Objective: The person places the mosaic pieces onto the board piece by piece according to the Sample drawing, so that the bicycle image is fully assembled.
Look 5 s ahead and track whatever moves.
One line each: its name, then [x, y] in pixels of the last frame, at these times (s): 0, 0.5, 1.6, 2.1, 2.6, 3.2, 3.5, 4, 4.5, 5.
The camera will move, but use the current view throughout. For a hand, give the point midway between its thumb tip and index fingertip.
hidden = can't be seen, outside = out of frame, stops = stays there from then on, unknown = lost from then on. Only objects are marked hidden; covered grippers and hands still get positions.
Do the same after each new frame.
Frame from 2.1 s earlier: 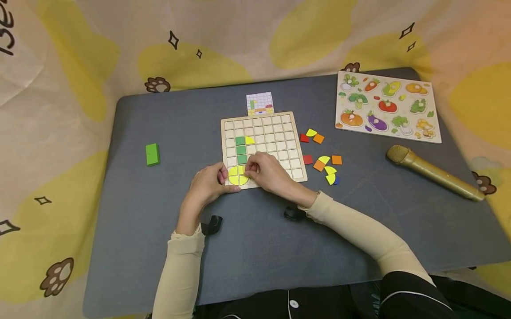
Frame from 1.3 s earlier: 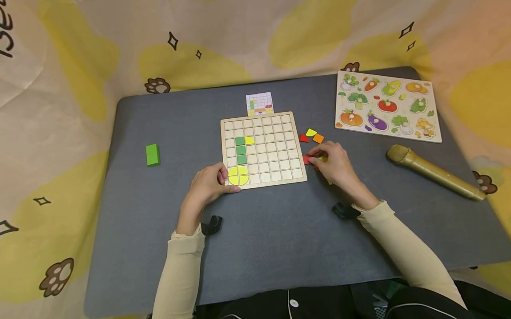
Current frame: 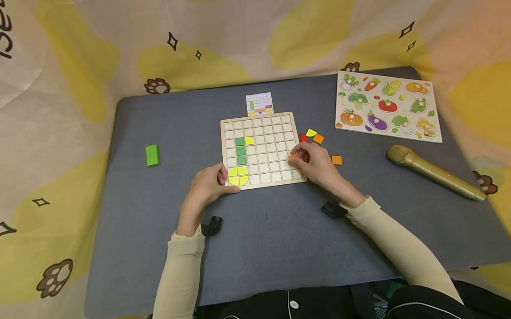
orange square tile: [293, 158] [260, 164] [253, 169] stops
orange square tile: [319, 138] [319, 138] [319, 138] [318, 138] [318, 138] [301, 141] [274, 156] [264, 168] stops
right hand: [288, 158] [256, 162] [270, 154] [312, 140] [318, 140] [300, 140] [275, 153] [262, 165] [265, 165] [304, 154]

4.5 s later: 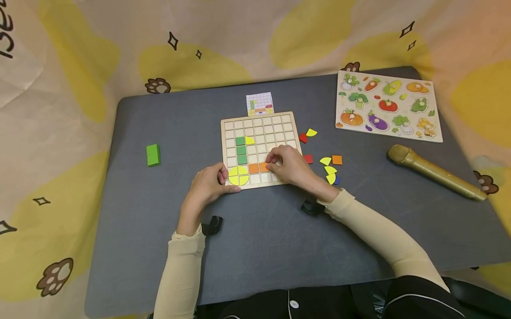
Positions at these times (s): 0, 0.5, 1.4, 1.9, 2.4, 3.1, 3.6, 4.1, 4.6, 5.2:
orange square tile: [337, 159] [337, 159] [336, 159] [336, 158] [303, 152] [274, 165] stops
right hand: [265, 165] [304, 154] [335, 158] [335, 155] [302, 148] [272, 162] [273, 163] [293, 160] [315, 163] [320, 161]

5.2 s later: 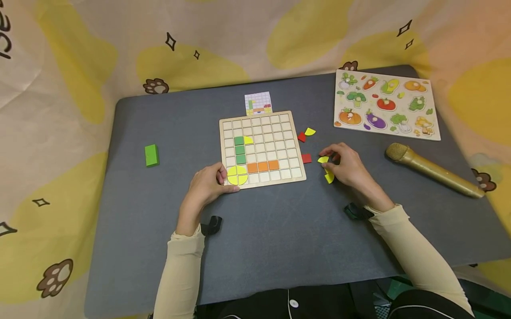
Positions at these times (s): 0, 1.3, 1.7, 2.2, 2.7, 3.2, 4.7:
yellow quarter-circle tile: [323, 159] [286, 162] stops
yellow quarter-circle tile: [329, 168] [329, 168] [329, 168] [329, 168] [329, 168] [328, 168] [294, 161]
right hand: [319, 160] [283, 160] [281, 162] [282, 162] [308, 163] [325, 167] [294, 159]

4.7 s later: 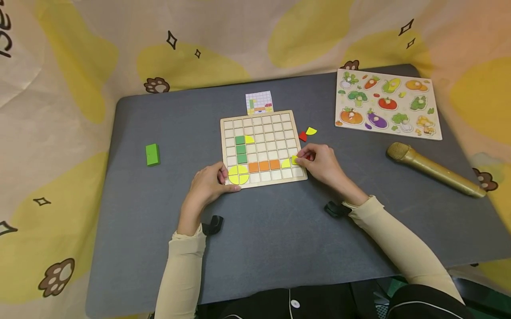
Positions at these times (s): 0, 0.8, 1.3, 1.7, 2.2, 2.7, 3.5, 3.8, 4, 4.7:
yellow quarter-circle tile: hidden hidden hidden [330, 176] [334, 174] [311, 167] [286, 172] stops
right hand: [295, 158] [294, 160] [312, 166] [322, 174] [325, 175] [307, 167] [283, 171] [283, 171] [284, 170] [310, 131]

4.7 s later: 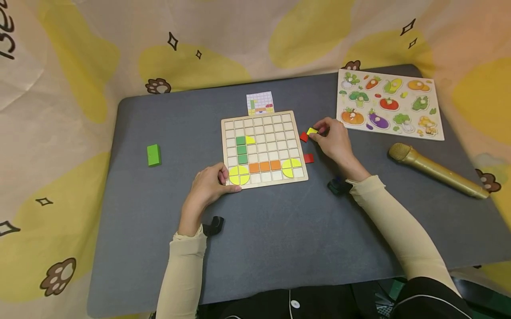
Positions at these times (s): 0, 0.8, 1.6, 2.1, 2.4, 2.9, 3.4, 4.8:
yellow quarter-circle tile: [312, 131] [314, 133] [299, 169] stops
red square tile: [308, 159] [308, 159] [308, 159] [308, 159] [308, 159] [308, 159] [308, 158] [294, 153]
right hand: [311, 132] [312, 133] [298, 166] [295, 168] [297, 167] [313, 160] [311, 158] [293, 149]

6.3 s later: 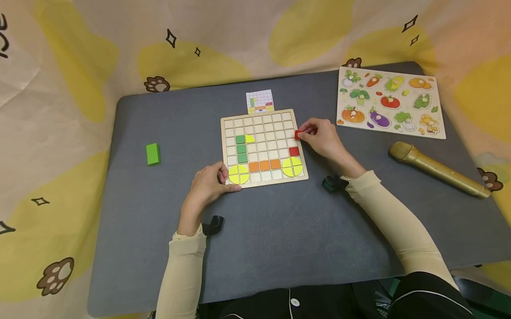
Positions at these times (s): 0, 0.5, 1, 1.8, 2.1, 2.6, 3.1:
red quarter-circle tile: [298, 135] [285, 152] stops
small blue tile: hidden hidden hidden [338, 178] [337, 178] [327, 176] [277, 171]
right hand: [297, 133] [280, 147] [280, 151] [311, 153] [328, 169] [324, 175] [277, 170]

